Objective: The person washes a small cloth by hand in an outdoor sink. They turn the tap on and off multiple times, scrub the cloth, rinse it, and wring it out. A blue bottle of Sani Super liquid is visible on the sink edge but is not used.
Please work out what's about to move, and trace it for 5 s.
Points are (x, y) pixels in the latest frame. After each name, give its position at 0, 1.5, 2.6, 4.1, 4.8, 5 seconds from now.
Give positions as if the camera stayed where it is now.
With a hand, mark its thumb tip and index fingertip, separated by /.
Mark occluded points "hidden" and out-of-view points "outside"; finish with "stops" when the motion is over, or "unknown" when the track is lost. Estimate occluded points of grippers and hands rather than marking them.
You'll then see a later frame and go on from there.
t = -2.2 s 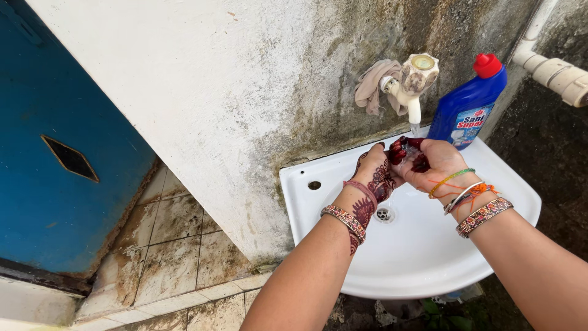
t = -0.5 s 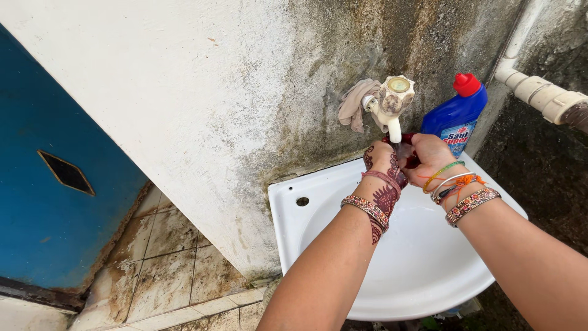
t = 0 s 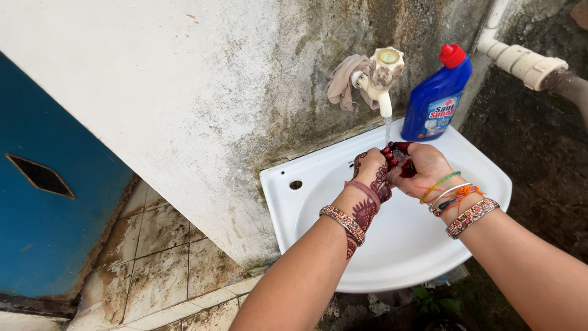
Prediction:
left hand: (378, 154)/(390, 155) (378, 121)/(390, 121) (432, 197)/(436, 208) (454, 183)/(467, 192) (366, 122)/(379, 121) (371, 122)/(382, 120)
right hand: (402, 148)/(400, 147) (397, 115)/(394, 115) (456, 205)/(440, 202) (501, 188)/(484, 187) (395, 129)/(391, 126) (394, 124)/(388, 123)

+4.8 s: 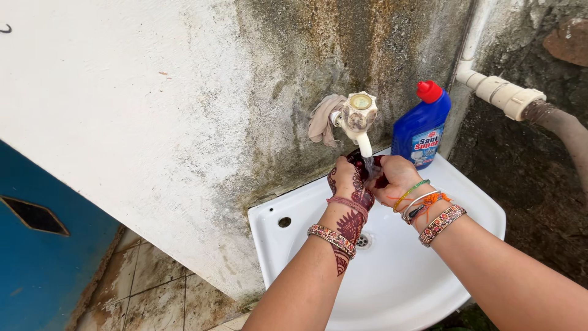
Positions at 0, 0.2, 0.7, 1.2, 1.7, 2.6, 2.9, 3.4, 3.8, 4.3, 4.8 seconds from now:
left hand: (347, 156)/(359, 156) (351, 156)/(361, 154) (453, 170)/(468, 169) (402, 167)/(420, 172) (325, 164)/(340, 155) (415, 149)/(422, 155) (382, 158)/(390, 160) (340, 161)/(350, 155) (364, 156)/(369, 154) (401, 169)/(397, 169) (420, 151)/(405, 126)
right hand: (377, 162)/(372, 160) (376, 157)/(370, 156) (478, 177)/(476, 175) (474, 166)/(464, 164) (363, 162)/(361, 162) (461, 148)/(465, 148) (435, 158)/(430, 154) (365, 159)/(366, 156) (369, 143)/(361, 144) (428, 147)/(435, 137) (431, 150)/(435, 121)

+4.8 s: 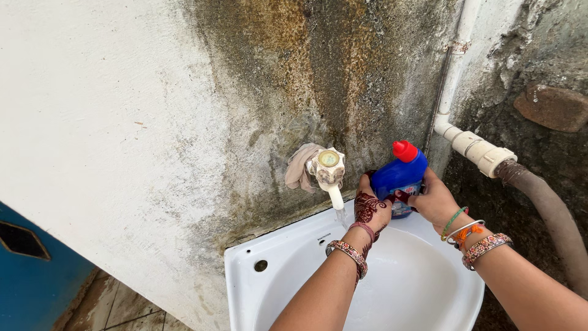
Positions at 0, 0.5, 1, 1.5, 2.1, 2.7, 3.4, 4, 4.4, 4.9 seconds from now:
blue Sani Super bottle with red cap: (399, 178) (354, 233) (251, 238) (242, 233) (248, 231) stops
left hand: (390, 199)/(377, 173) (328, 256)/(328, 228) (231, 258)/(224, 234) (229, 254)/(219, 231) (313, 219)/(326, 222) (338, 204)/(349, 204) (400, 181)/(406, 180) (321, 209)/(333, 208) (344, 212)/(353, 215) (384, 281)/(387, 291)
right hand: (401, 199)/(406, 170) (359, 257)/(368, 222) (267, 255)/(266, 225) (256, 248)/(253, 211) (341, 208)/(339, 201) (355, 198)/(345, 196) (432, 173)/(429, 170) (342, 202)/(339, 199) (350, 218)/(341, 217) (389, 261)/(388, 268)

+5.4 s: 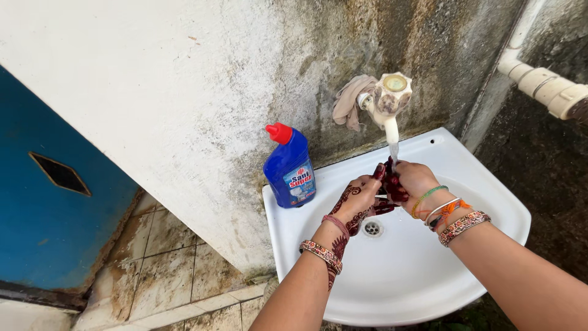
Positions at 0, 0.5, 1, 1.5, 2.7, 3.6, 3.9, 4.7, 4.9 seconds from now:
left hand: (378, 180)/(383, 190) (365, 269)/(364, 248) (356, 251)/(349, 225) (368, 223)/(368, 202) (335, 228)/(335, 205) (341, 275)/(338, 249) (340, 271)/(339, 255) (444, 273)/(440, 257) (442, 254)/(436, 239)
right hand: (397, 165)/(391, 172) (385, 279)/(376, 259) (391, 259)/(387, 236) (365, 226)/(362, 221) (373, 218)/(357, 207) (349, 282)/(348, 266) (352, 292)/(353, 281) (478, 267)/(462, 247) (493, 234)/(465, 221)

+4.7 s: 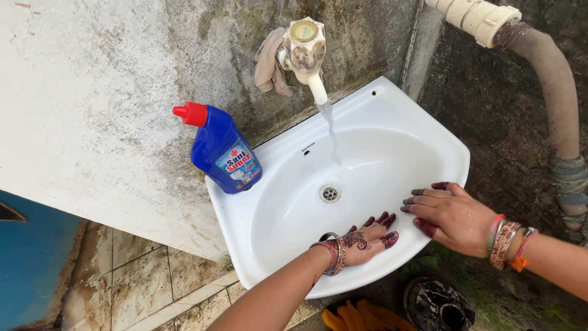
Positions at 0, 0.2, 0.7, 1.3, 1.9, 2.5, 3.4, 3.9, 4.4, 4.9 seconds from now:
left hand: (394, 238)/(391, 222) (390, 219)/(386, 205) (315, 181)/(318, 168) (279, 189)/(280, 161) (312, 258)/(302, 237) (311, 225)/(303, 197) (336, 209)/(330, 183) (337, 196)/(337, 177) (328, 233)/(315, 208) (311, 219)/(305, 195)
right hand: (423, 225)/(408, 208) (433, 190)/(407, 181) (361, 134)/(342, 114) (308, 171)/(315, 133) (321, 250)/(309, 230) (345, 210)/(334, 194) (321, 241)/(319, 237) (341, 226)/(337, 211) (362, 222)/(351, 209) (338, 201)/(332, 183)

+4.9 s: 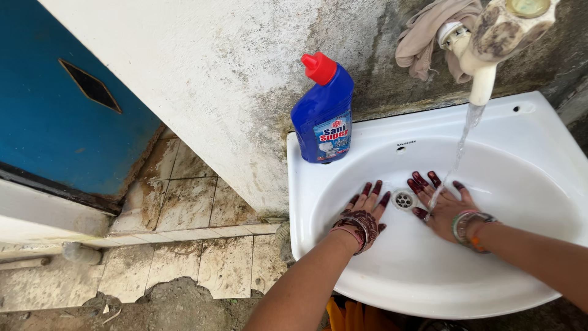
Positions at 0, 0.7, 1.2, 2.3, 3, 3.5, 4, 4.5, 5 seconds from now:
left hand: (385, 220)/(386, 191) (409, 245)/(405, 217) (461, 228)/(440, 211) (470, 110)/(482, 114) (453, 108)/(464, 117) (514, 136)/(538, 141) (539, 206)/(552, 222) (472, 99)/(485, 107) (421, 153)/(415, 164)
right hand: (422, 213)/(420, 189) (391, 286)/(372, 269) (521, 257)/(508, 231) (496, 103)/(483, 101) (540, 103)/(522, 107) (554, 140)/(537, 139) outside (513, 107)/(507, 112) (474, 190)/(445, 183)

